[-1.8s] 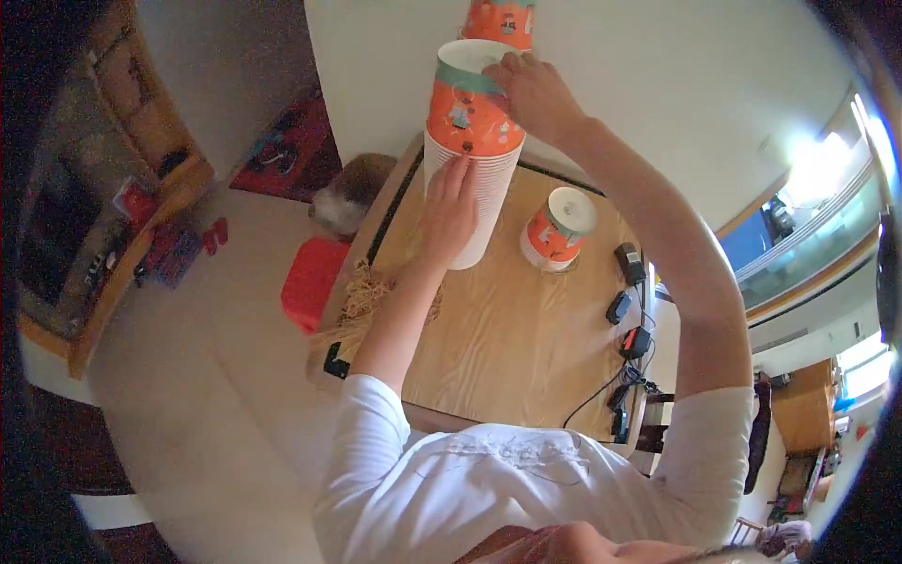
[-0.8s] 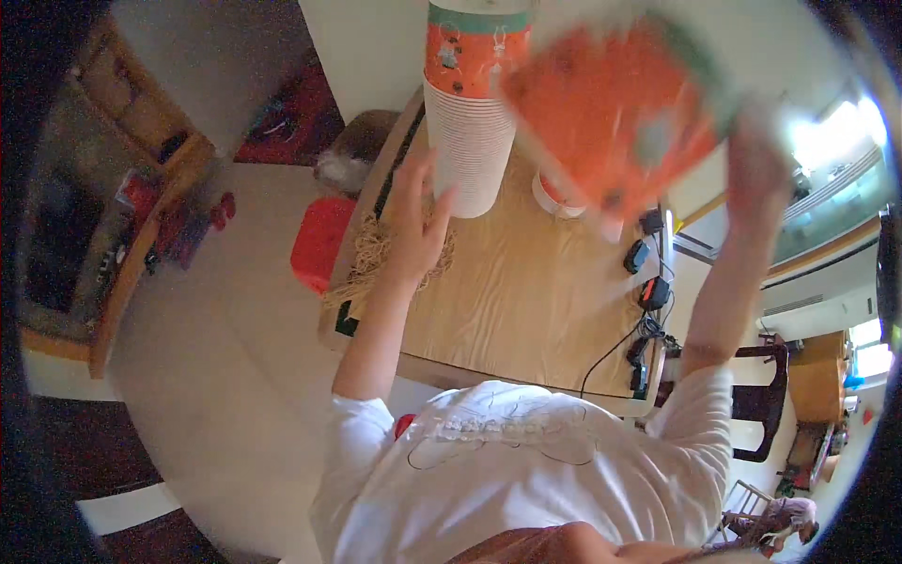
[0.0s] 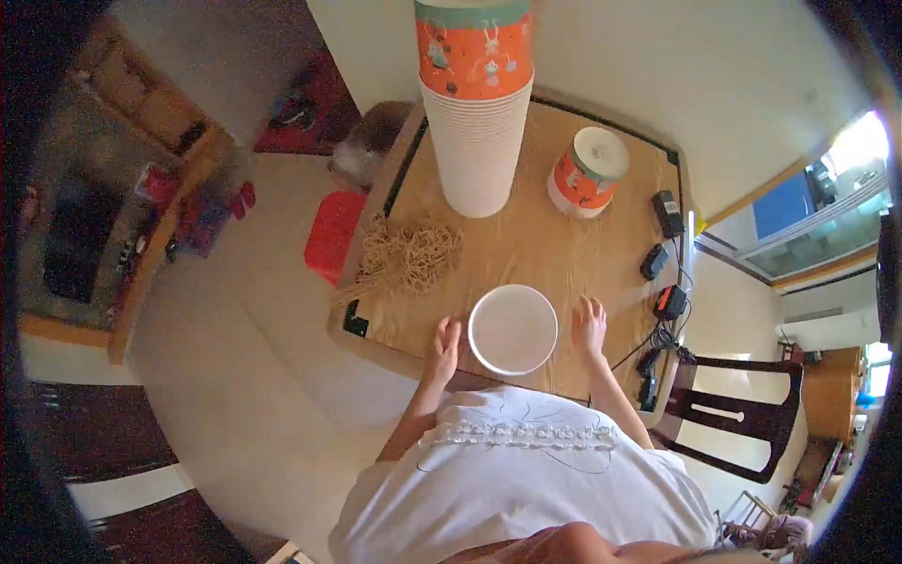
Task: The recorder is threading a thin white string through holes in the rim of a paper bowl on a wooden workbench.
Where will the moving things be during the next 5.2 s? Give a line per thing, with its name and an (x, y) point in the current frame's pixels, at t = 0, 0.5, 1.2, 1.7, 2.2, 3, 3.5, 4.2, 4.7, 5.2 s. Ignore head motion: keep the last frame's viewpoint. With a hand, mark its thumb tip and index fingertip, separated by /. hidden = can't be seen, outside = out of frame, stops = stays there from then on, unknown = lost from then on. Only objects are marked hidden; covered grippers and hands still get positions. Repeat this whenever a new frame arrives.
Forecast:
thin pale twine string: hidden hidden hidden hidden hidden (286, 328) (464, 350) (477, 348) (487, 348) (490, 348)
left hand: (454, 332)/(442, 319) (451, 346)/(446, 331) (455, 363)/(447, 339) (446, 351)/(438, 334) (352, 317)/(343, 312) (203, 312)/(209, 285) (454, 333)/(451, 302) (476, 351)/(477, 336) (482, 352)/(481, 348) (485, 349)/(484, 347)
right hand: (573, 313)/(577, 296) (581, 326)/(582, 305) (584, 328)/(585, 306) (584, 324)/(588, 301) (582, 318)/(584, 297) (557, 301)/(548, 294) (470, 363)/(471, 341) (490, 356)/(488, 353) (507, 344)/(508, 345) (498, 351)/(498, 344)

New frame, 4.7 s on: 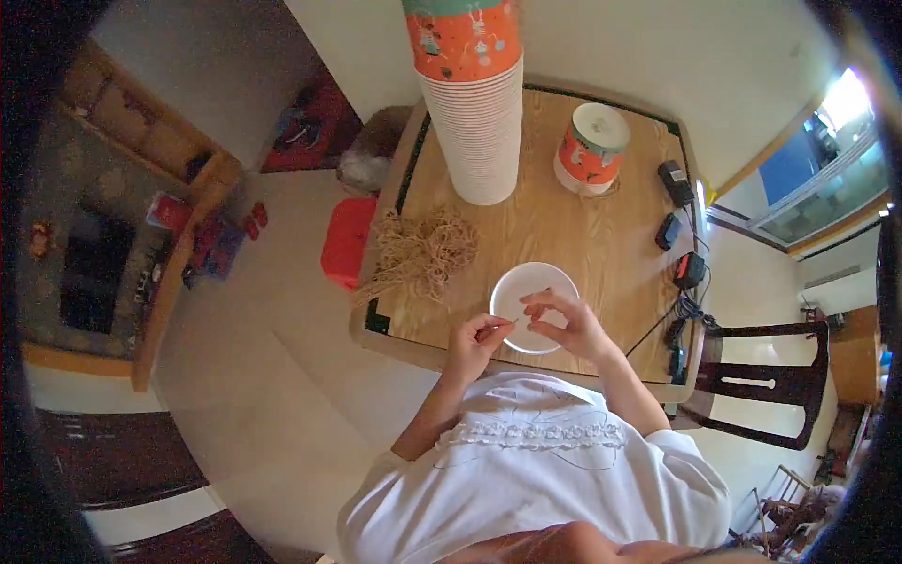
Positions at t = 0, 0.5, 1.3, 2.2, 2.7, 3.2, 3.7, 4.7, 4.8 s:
orange patterned paper bowl with white inside: (533, 305) (533, 305) (533, 305) (542, 304) (513, 323) (511, 323) (512, 321) (555, 326) (557, 325)
thin pale twine string: (513, 323) (517, 322) (522, 311) (474, 287) (524, 294) (527, 293) (531, 290) (537, 280) (536, 279)
left hand: (508, 327)/(508, 324) (511, 324)/(511, 322) (512, 316)/(511, 312) (476, 293)/(473, 293) (524, 296)/(519, 299) (527, 294)/(523, 297) (528, 292)/(525, 295) (531, 287)/(518, 284) (534, 290)/(520, 286)
right hand: (532, 314)/(533, 316) (524, 323)/(524, 316) (531, 314)/(535, 306) (554, 267)/(549, 253) (546, 312)/(540, 292) (549, 294)/(542, 288) (544, 289)/(536, 286) (543, 266)/(545, 266) (543, 266)/(545, 265)

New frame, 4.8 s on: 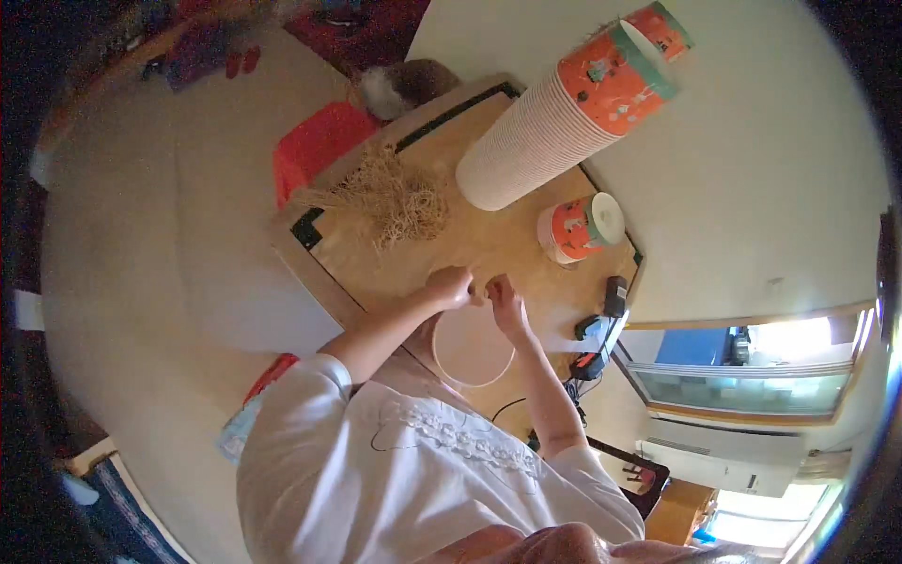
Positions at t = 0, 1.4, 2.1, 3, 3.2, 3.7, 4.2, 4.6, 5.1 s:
left hand: (472, 301)/(461, 289) (478, 302)/(472, 301) stops
right hand: (493, 286)/(494, 287) (488, 290)/(490, 298) (485, 299)/(483, 300) (483, 304)/(482, 305) (483, 303)/(483, 304) (487, 305)/(486, 303) (482, 305)/(479, 303) stops

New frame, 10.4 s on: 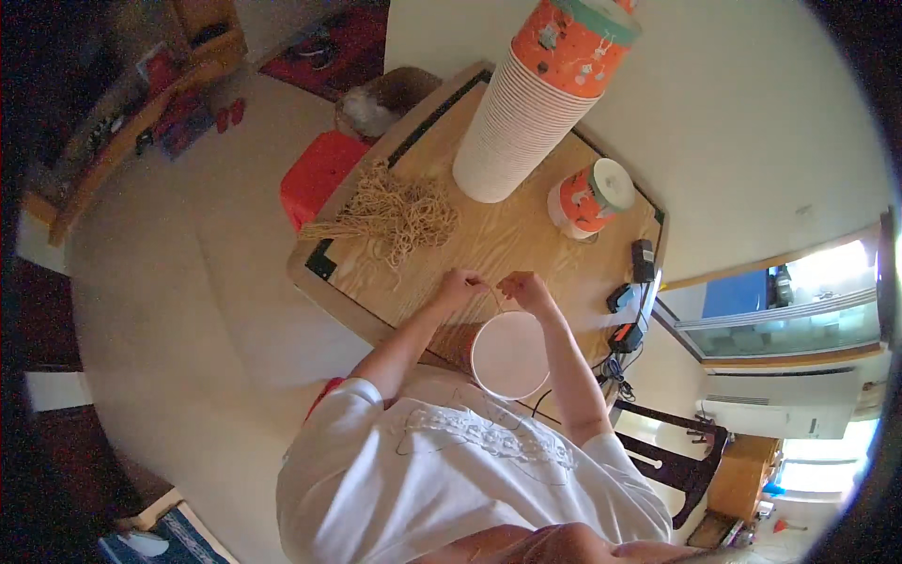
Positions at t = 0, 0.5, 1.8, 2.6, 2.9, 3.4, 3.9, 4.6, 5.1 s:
orange patterned paper bowl with white inside: (509, 355) (499, 348) (493, 320) (503, 323) (513, 327) (514, 286) (492, 304) stops
thin pale twine string: (493, 292) (498, 291) (501, 299) (502, 309) (503, 305) (498, 297) (476, 310) (479, 302) (504, 302)
left hand: (485, 287)/(482, 286) (492, 285)/(488, 282) (499, 299)/(497, 298) (491, 303)/(489, 301) (478, 299)/(480, 297) (441, 283)/(445, 287) (451, 290)/(464, 276) (476, 302)/(469, 298) (512, 316)/(505, 304)
right hand: (503, 285)/(497, 285) (496, 285)/(504, 294) (504, 300)/(504, 307) (514, 315)/(515, 319) (530, 311)/(530, 315) (553, 325)/(546, 326) (535, 299)/(544, 291) (497, 312)/(493, 309) (501, 314)/(501, 309)

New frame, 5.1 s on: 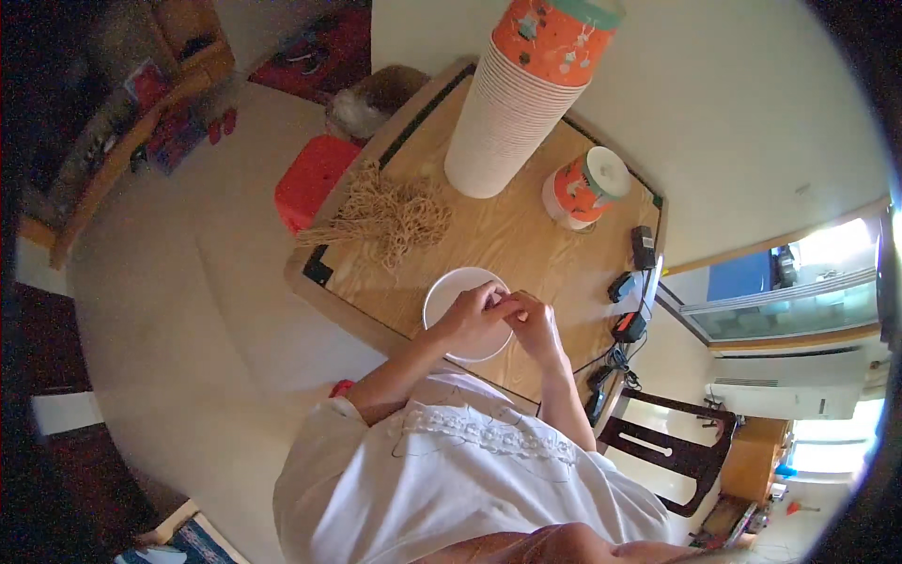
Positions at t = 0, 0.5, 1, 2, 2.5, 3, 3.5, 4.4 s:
thin pale twine string: (503, 299) (507, 303) (511, 302) (489, 283) (493, 282) (498, 286) (501, 285) (494, 282)
left hand: (512, 313)/(505, 300) (499, 305)/(498, 302) (504, 304)/(503, 301) (488, 286)/(484, 285) (490, 287)/(484, 286) (490, 290)/(487, 287) (497, 287)/(496, 283) (492, 289)/(488, 288)
right hand: (501, 312)/(501, 306) (518, 303)/(518, 295) (513, 302)/(513, 301) (518, 279)/(512, 277) (509, 284)/(505, 279) stops

